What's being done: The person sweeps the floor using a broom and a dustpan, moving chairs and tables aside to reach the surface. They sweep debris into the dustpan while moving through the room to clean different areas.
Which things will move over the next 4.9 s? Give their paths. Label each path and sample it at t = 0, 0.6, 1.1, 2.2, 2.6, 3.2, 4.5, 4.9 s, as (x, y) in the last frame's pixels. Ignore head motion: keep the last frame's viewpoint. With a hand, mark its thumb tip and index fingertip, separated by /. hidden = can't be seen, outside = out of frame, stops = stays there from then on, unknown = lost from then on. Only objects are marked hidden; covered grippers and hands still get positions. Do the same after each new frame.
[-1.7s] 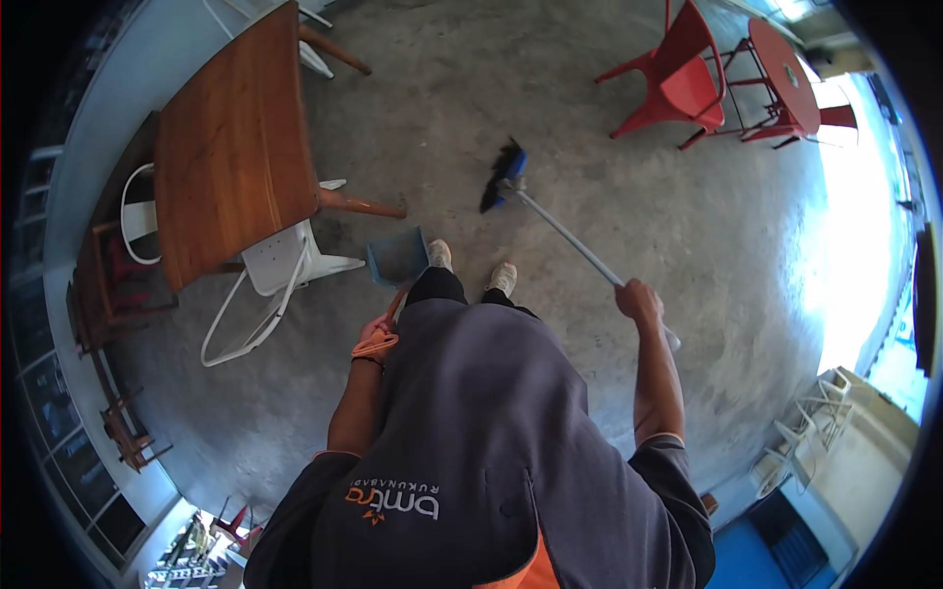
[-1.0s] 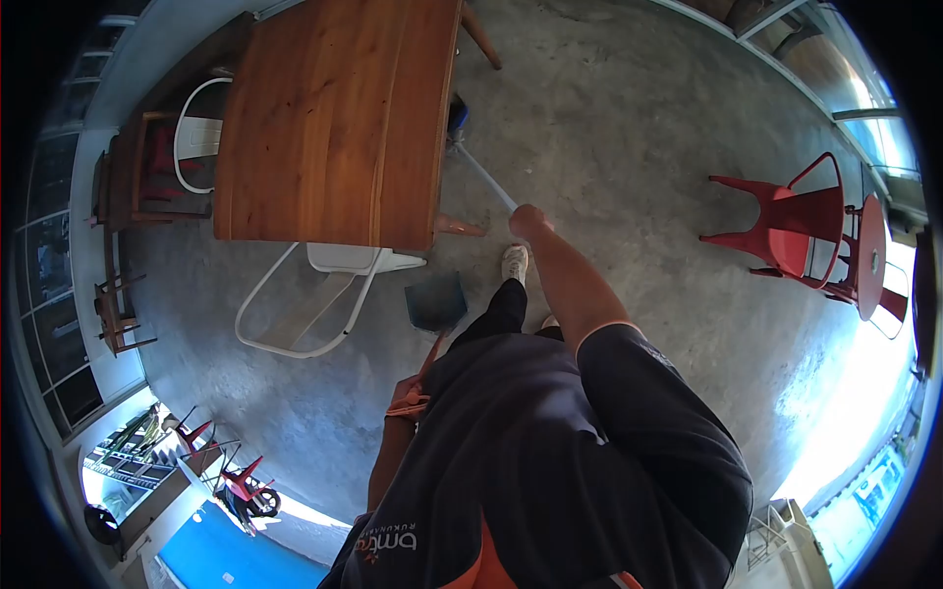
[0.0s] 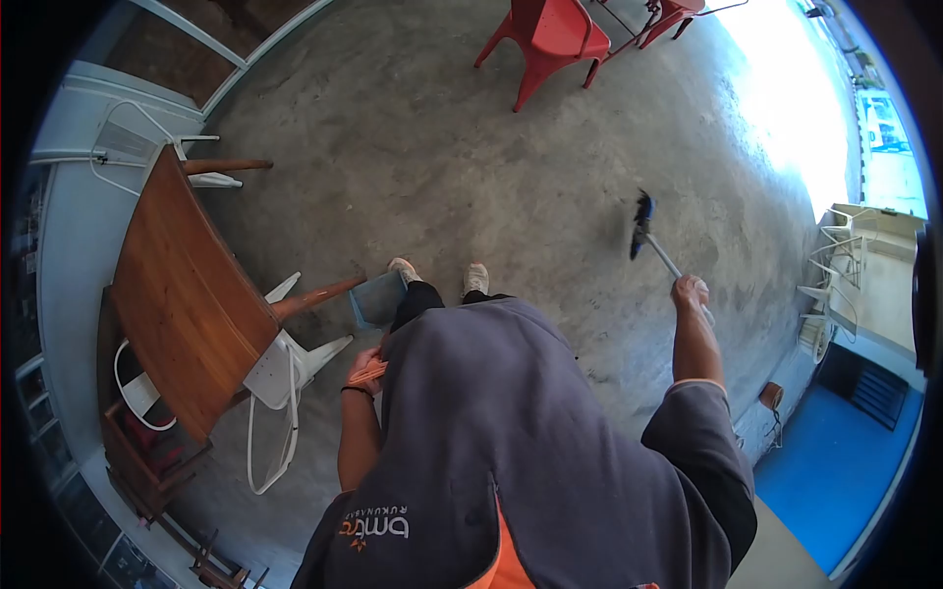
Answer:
broom with blue head and white handle: (665, 258) (488, 193) (275, 151) (615, 171) (527, 121) (255, 61) (536, 117) (519, 98)
blue dustpan with orange handle: (379, 303) (349, 264) (265, 192) (329, 141) (298, 114) (228, 124) (269, 87) (293, 73)
left hand: (381, 345)/(390, 347) (358, 284)/(365, 287) (262, 249)/(274, 252) (292, 168)/(311, 181) (285, 149)/(300, 157) (233, 157)/(236, 161) (239, 128)/(242, 135) (258, 97)/(271, 105)
right hand: (683, 289)/(687, 288) (563, 232)/(585, 242) (320, 156)/(333, 157) (642, 204)/(647, 209) (601, 145)/(620, 159) (285, 62)/(298, 67) (552, 135)/(564, 144) (553, 127)/(569, 139)

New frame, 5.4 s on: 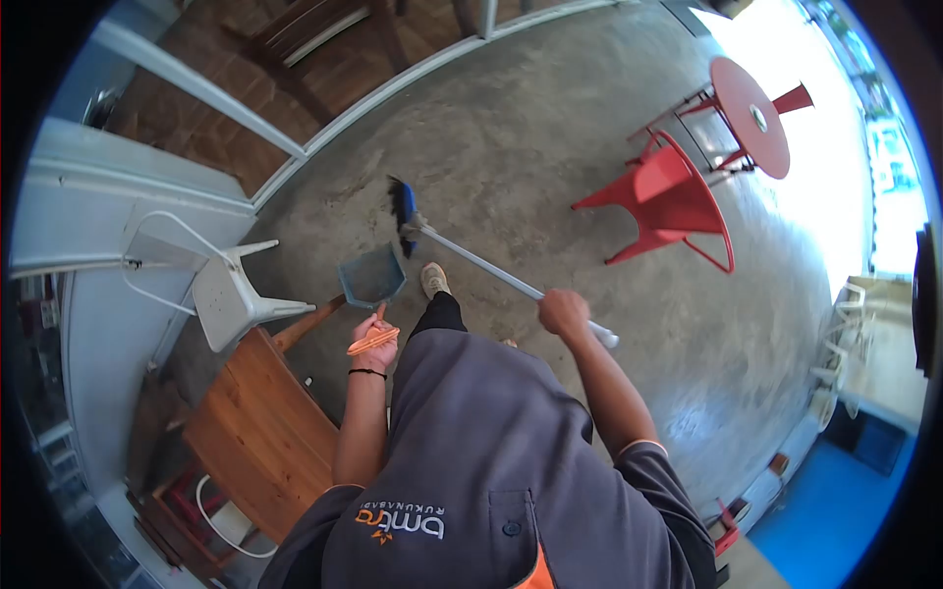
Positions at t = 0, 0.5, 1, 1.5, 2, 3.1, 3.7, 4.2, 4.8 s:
broom with blue head and white handle: (494, 269) (379, 212) (547, 111) (639, 48) (464, 77) (495, 14) outside (428, 29) outside
blue dustpan with orange handle: (373, 280) (333, 245) (406, 181) (422, 109) (350, 151) (372, 67) (372, 34) (343, 64) outside
left hand: (374, 313)/(384, 307) (335, 287)/(347, 287) (388, 216)/(399, 219) (401, 161)/(417, 162) (344, 178)/(349, 181) (353, 93)/(363, 95) (350, 61)/(358, 62) (339, 70)/(353, 78) outside/(417, 3)
right hand: (545, 306)/(552, 310) (427, 218)/(438, 222) (598, 109)/(608, 109) (658, 59)/(661, 62) (507, 76)/(523, 79) (537, 7)/(543, 10) outside (465, 23)/(472, 24) outside

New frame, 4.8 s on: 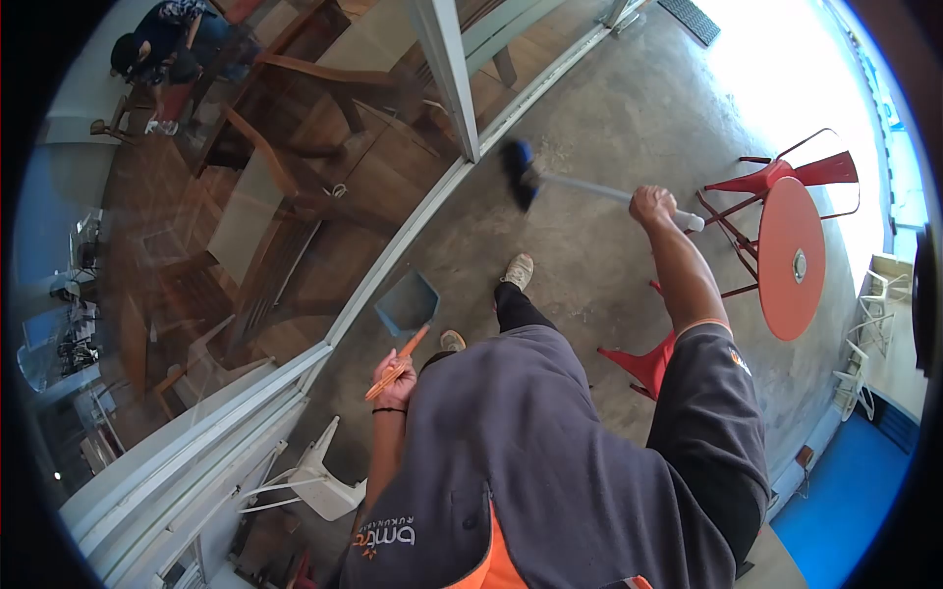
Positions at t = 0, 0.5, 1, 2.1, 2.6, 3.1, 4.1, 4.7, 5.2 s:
broom with blue head and white handle: (597, 188) (688, 199) (616, 372) (588, 349) (671, 179) (673, 173) (634, 320) (717, 197) (733, 105)
blue dustpan with orange handle: (407, 308) (514, 190) (599, 179) (610, 191) (607, 110) (634, 87) (667, 135) (665, 60) (657, 38)
left hand: (392, 349)/(401, 350) (473, 255)/(477, 264) (572, 178)/(570, 189) (579, 172)/(581, 186) (577, 120)/(572, 118) (599, 100)/(595, 98) (634, 108)/(631, 109) (632, 48)/(629, 46) (628, 37)/(626, 37)
right hand: (637, 199)/(641, 199) (707, 254)/(709, 263) (599, 432)/(590, 448) (554, 386)/(552, 386) (664, 228)/(655, 240) (668, 234)/(659, 256) (609, 349)/(605, 351) (717, 224)/(714, 228) (739, 143)/(738, 155)

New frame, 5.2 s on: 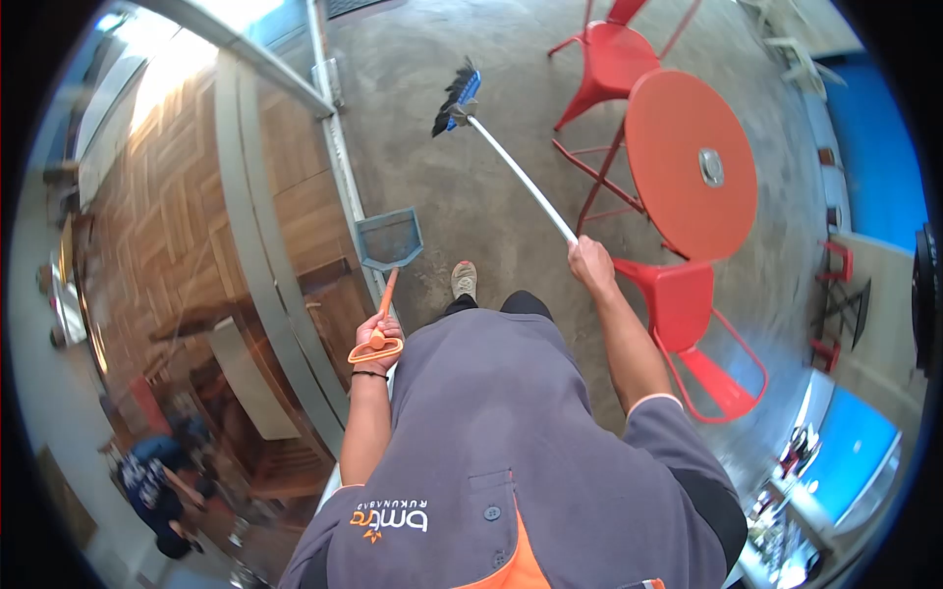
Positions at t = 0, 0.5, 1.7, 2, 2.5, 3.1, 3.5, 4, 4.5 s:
broom with blue head and white handle: (523, 177) (471, 207) (509, 122) (464, 169) (508, 18) outside (428, 36) (426, 7) outside
blue dustpan with orange handle: (389, 243) (423, 272) (444, 242) (432, 261) (433, 179) (381, 67) (369, 125) (359, 116) (375, 12)
left hand: (381, 311)/(382, 318) (435, 334)/(442, 336) (458, 304)/(469, 301) (455, 310)/(463, 309) (428, 224)/(437, 222) (393, 132)/(404, 123) (378, 164)/(384, 163) (372, 146)/(378, 144) (364, 42)/(374, 38)
right hand: (573, 243)/(582, 250) (533, 200)/(544, 202) (564, 102)/(568, 103) (502, 147)/(512, 141) (552, 2)/(560, 1) outside (471, 13)/(483, 10) outside outside

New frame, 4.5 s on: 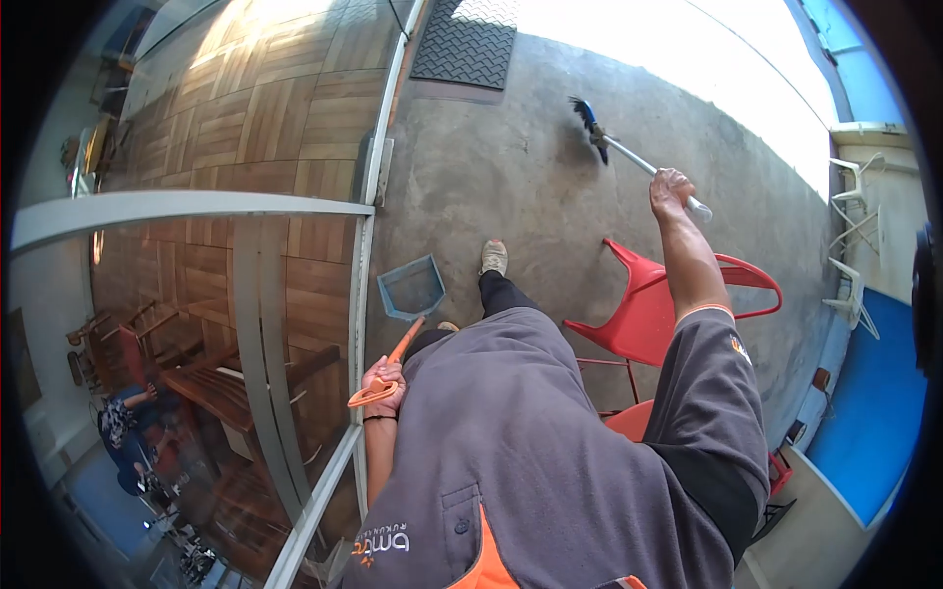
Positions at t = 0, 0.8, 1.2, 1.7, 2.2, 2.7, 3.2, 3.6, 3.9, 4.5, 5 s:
broom with blue head and white handle: (637, 159) (461, 185) (486, 147) (665, 111) (626, 67) (470, 39) (615, 68) (658, 140) (586, 209) (572, 230) (581, 221)
blue dustpan with orange handle: (411, 290) (366, 257) (380, 231) (458, 122) (454, 69) (415, 62) (468, 21) (524, 9) (582, 10) (652, 40) (623, 59)
left hand: (384, 355)/(393, 358) (357, 310)/(360, 316) (363, 280)/(374, 282) (411, 156)/(414, 161) (421, 110)/(423, 115) (403, 101)/(399, 105) (424, 39)/(420, 39) (495, 5)/(500, 17) (554, 0)/(560, 16) (623, 2)/(619, 18) (626, 13)/(625, 13)
right hand: (663, 178)/(664, 183) (510, 181)/(528, 180) (535, 149)/(549, 153) (691, 135)/(690, 142) (664, 91)/(677, 103) (507, 57)/(518, 66) (644, 96)/(646, 104) (648, 178)/(642, 201) (558, 246)/(544, 265) (550, 229)/(544, 236) (560, 202)/(553, 209)

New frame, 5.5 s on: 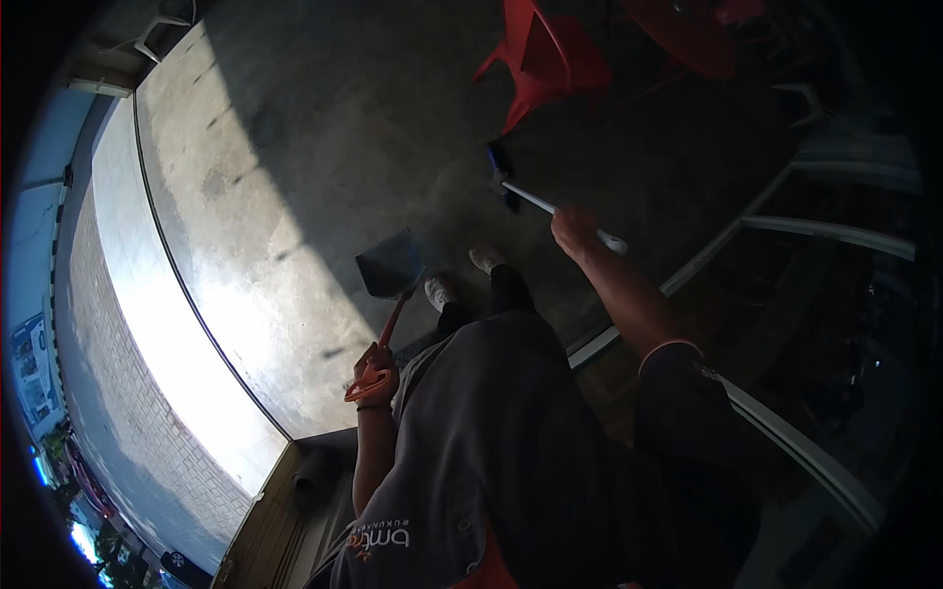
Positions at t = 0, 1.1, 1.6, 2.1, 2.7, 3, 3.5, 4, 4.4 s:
broom with blue head and white handle: (541, 203) (531, 224) (658, 194) (487, 189) (271, 217) (360, 143) (494, 73) (390, 80) (250, 162)
blue dustpan with orange handle: (390, 268) (352, 288) (388, 215) (331, 249) (251, 301) (252, 259) (303, 146) (272, 169) (219, 244)
left hand: (368, 344)/(375, 346) (353, 349)/(357, 349) (361, 292)/(355, 303) (325, 314)/(328, 325) (265, 342)/(268, 342) (258, 300)/(259, 306) (282, 216)/(278, 218) (263, 231)/(259, 235) (230, 282)/(231, 283)
right hand: (558, 223)/(562, 223) (584, 250)/(598, 255) (670, 218)/(671, 220) (514, 211)/(519, 215) (309, 209)/(326, 204) (402, 149)/(419, 149) (518, 91)/(520, 94) (412, 88)/(418, 91) (269, 153)/(274, 149)

